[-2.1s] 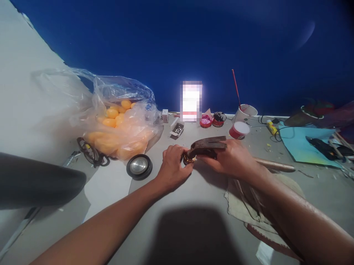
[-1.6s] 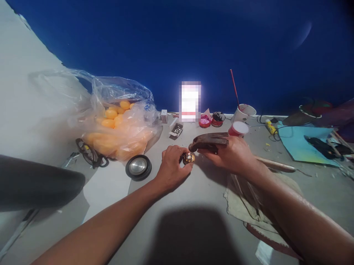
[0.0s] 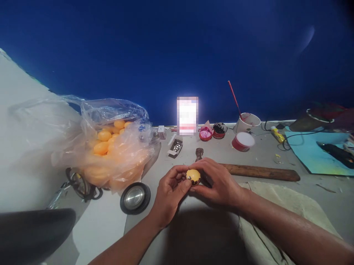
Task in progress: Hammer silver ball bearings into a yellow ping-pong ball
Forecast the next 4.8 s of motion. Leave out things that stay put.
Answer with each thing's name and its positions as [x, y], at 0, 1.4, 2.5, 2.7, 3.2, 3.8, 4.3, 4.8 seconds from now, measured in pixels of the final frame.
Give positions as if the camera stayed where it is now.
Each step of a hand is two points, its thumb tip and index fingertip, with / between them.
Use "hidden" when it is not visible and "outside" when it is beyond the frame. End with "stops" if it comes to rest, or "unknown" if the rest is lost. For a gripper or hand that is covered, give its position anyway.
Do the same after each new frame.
yellow ball with silver studs: [193, 177] [186, 172] [179, 184] [190, 180] [194, 181] [189, 178] [191, 174] [188, 180]
left hand: [191, 179]/[191, 172] [187, 176]/[182, 165] [193, 188]/[185, 162] [182, 191]/[191, 169] [197, 188]/[194, 180] [182, 170]/[185, 182] [193, 182]/[194, 185] [192, 182]/[195, 178]
right hand: [189, 187]/[188, 171] [199, 163]/[192, 160] [199, 165]/[194, 163] [199, 165]/[194, 165] [199, 167]/[193, 165] [191, 186]/[188, 173] [194, 182]/[188, 174] [194, 179]/[183, 172]

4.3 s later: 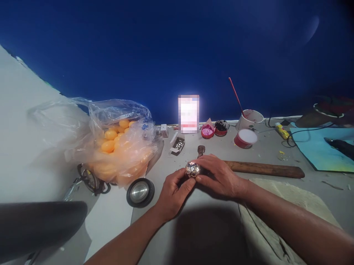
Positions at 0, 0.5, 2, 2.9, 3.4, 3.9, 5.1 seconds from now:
yellow ball with silver studs: [192, 170] [189, 176] [180, 170] [180, 168] [179, 176] [179, 178] [183, 176]
small silver stud: hidden hidden hidden [189, 156] [192, 171] [191, 172] [192, 169]
left hand: [195, 178]/[196, 180] [194, 177]/[197, 174] [186, 177]/[184, 163] [188, 172]/[183, 158] [189, 171]/[188, 178] [191, 172]/[190, 179] [195, 180]/[192, 170]
right hand: [195, 177]/[190, 170] [196, 175]/[185, 168] [182, 142]/[184, 147] [190, 155]/[192, 160] [195, 171]/[193, 176] [195, 173]/[190, 176] [198, 170]/[194, 173]

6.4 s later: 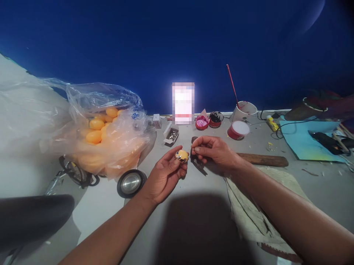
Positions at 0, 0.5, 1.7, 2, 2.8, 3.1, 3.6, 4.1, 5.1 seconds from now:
yellow ball with silver studs: [183, 156] [182, 156] [182, 157] [182, 158] [184, 159] [184, 159] [187, 162] stops
small silver stud: [192, 150] [190, 156] [187, 158] [187, 158] [188, 159] [189, 158] hidden hidden hidden
left hand: [182, 160]/[182, 148] [182, 159]/[181, 149] [184, 163]/[181, 151] [185, 164]/[181, 152] [186, 165]/[183, 153] [187, 165]/[183, 153] [188, 166]/[186, 154] [187, 164]/[188, 155] [189, 168]/[189, 158]
right hand: [193, 150]/[193, 149] [190, 158]/[191, 156] [187, 161]/[188, 160] [188, 162]/[188, 160] [190, 163]/[190, 162] [192, 164]/[191, 162] [193, 166]/[194, 161] [187, 162]/[193, 160] [190, 166]/[192, 161]

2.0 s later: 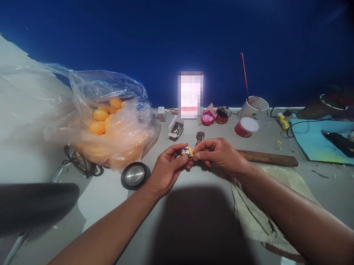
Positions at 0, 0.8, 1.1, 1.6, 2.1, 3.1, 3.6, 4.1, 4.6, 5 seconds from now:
claw hammer with wooden handle: [249, 156] [249, 156] [249, 156] [249, 156] [249, 156] [249, 156] [249, 156] [249, 156] [205, 150] [204, 149]
yellow ball with silver studs: [188, 152] [189, 154] [189, 154] [192, 157] [193, 156] [193, 158] [191, 159] [191, 157] [188, 159] [188, 161]
left hand: [190, 159]/[186, 146] [192, 160]/[188, 148] [193, 160]/[188, 147] [194, 161]/[191, 149] [192, 158]/[193, 150] [195, 163]/[194, 153] [192, 158]/[194, 152] [193, 161]/[193, 148] [193, 165]/[190, 151] [191, 168]/[191, 156]
right hand: [193, 156]/[194, 155] [195, 158]/[195, 157] [198, 159]/[196, 157] [198, 161]/[200, 156] [192, 156]/[199, 155] [195, 161]/[198, 156] [190, 159]/[197, 157] [189, 154]/[197, 155] [213, 155]/[215, 149] [213, 156]/[215, 151]

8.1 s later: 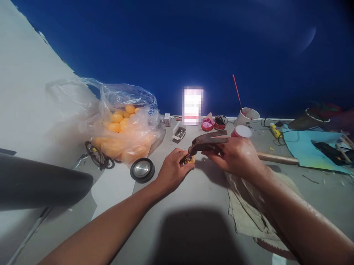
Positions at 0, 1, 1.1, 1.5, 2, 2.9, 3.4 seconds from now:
left hand: [192, 165]/[193, 161] [192, 164]/[192, 161] [192, 165]/[193, 159] [191, 165]/[192, 158] [191, 165]/[191, 157] [188, 164]/[191, 156] [189, 165]/[188, 146]

